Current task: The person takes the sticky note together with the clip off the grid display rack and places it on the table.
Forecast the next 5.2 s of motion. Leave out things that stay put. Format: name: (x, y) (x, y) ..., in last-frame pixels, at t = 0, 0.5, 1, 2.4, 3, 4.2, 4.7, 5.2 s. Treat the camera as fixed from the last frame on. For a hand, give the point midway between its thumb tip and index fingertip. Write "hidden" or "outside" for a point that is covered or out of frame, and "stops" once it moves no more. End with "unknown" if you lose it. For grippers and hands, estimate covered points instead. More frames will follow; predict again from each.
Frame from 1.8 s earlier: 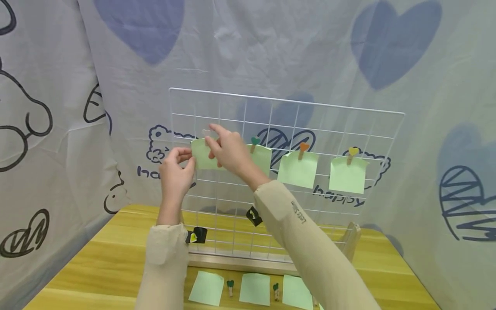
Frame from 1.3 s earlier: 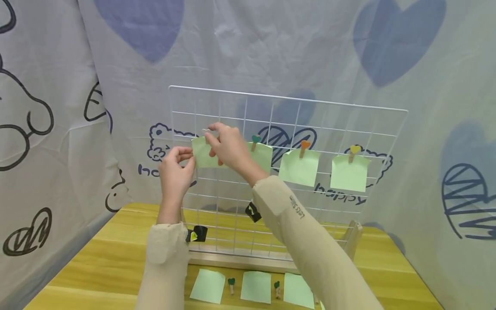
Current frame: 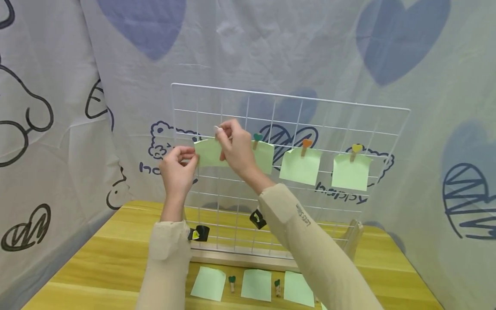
light green sticky note: (211, 152) (214, 156) (213, 162) (219, 193) (222, 208) (205, 238) (195, 249) (192, 266)
white heart wooden clip: (217, 132) (225, 136) (227, 146) (247, 185) (250, 202) (242, 231) (238, 242) (236, 254)
left hand: (197, 153) (199, 157) (197, 164) (204, 193) (207, 208) (192, 234) (183, 244) (182, 258)
right hand: (217, 132) (226, 135) (230, 144) (249, 182) (250, 199) (241, 227) (237, 237) (235, 248)

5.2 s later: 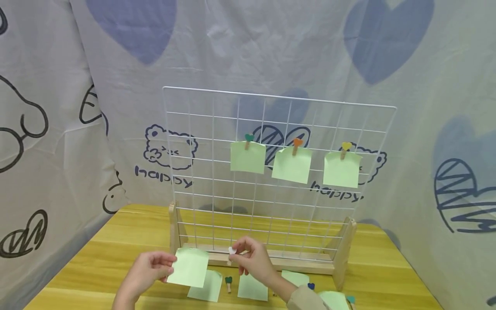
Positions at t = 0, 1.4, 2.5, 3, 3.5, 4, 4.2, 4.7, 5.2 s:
light green sticky note: (188, 267) (182, 301) (182, 306) (182, 306) (183, 305) (183, 305) (183, 305) (183, 305) hidden
white heart wooden clip: (231, 254) (220, 301) (218, 309) outside (219, 309) (219, 309) (219, 309) hidden hidden
left hand: (177, 259) (170, 294) (165, 304) unknown
right hand: (230, 249) (218, 291) (217, 302) (218, 302) (220, 297) (225, 284) (225, 280) (233, 264) (242, 249)

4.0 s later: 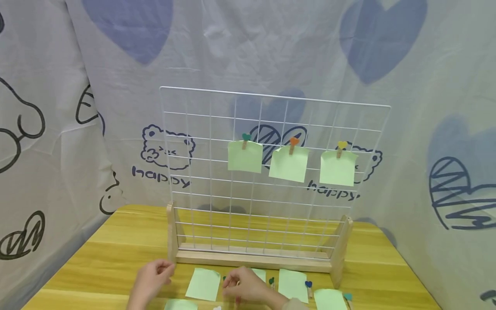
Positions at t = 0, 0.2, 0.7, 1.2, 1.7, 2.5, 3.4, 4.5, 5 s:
left hand: (177, 259) (184, 255) (203, 242) (217, 228) (223, 216) (227, 190) (233, 168) (234, 163) (235, 163)
right hand: (223, 283) (223, 279) (231, 263) (240, 248) (246, 235) (246, 217) (252, 186) (252, 150) (245, 138)

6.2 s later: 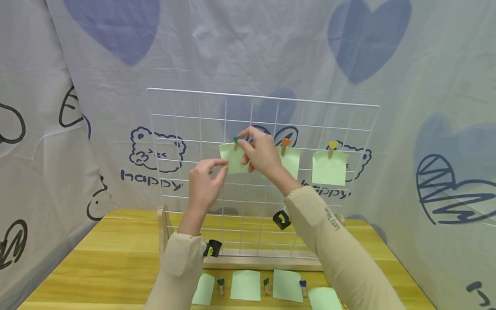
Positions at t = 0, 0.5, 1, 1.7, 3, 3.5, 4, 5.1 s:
light green sticky note: (235, 158) (235, 158) (237, 159) (238, 162) (233, 177) (235, 188) (234, 200) (241, 231)
teal heart wooden clip: (236, 142) (236, 143) (242, 136) (249, 140) (252, 170) (254, 183) (257, 198) (263, 229)
left hand: (227, 165) (226, 164) (224, 165) (224, 168) (221, 183) (222, 192) (221, 204) (229, 232)
right hand: (236, 140) (237, 141) (243, 134) (249, 140) (254, 169) (256, 178) (257, 195) (260, 225)

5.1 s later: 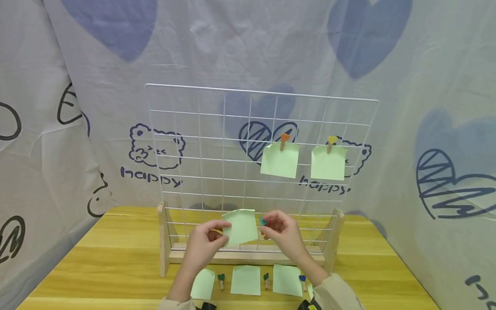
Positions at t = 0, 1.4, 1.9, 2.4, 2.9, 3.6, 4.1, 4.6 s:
light green sticky note: (240, 227) (244, 270) (243, 280) (243, 294) (242, 302) (245, 308) stops
teal heart wooden clip: (263, 225) (262, 260) (263, 274) (260, 293) (264, 309) hidden hidden hidden
left hand: (229, 228) (233, 268) (234, 277) (235, 288) (231, 302) (234, 309) outside (229, 308)
right hand: (259, 221) (259, 255) (258, 267) (257, 284) (263, 299) (261, 305) (261, 307) (264, 301)

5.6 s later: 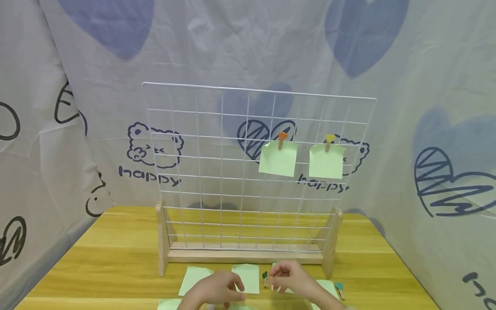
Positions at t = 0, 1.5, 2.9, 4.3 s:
left hand: (244, 287) (255, 244) (258, 202) (261, 161)
right hand: (267, 271) (277, 238) (293, 189) (284, 135)

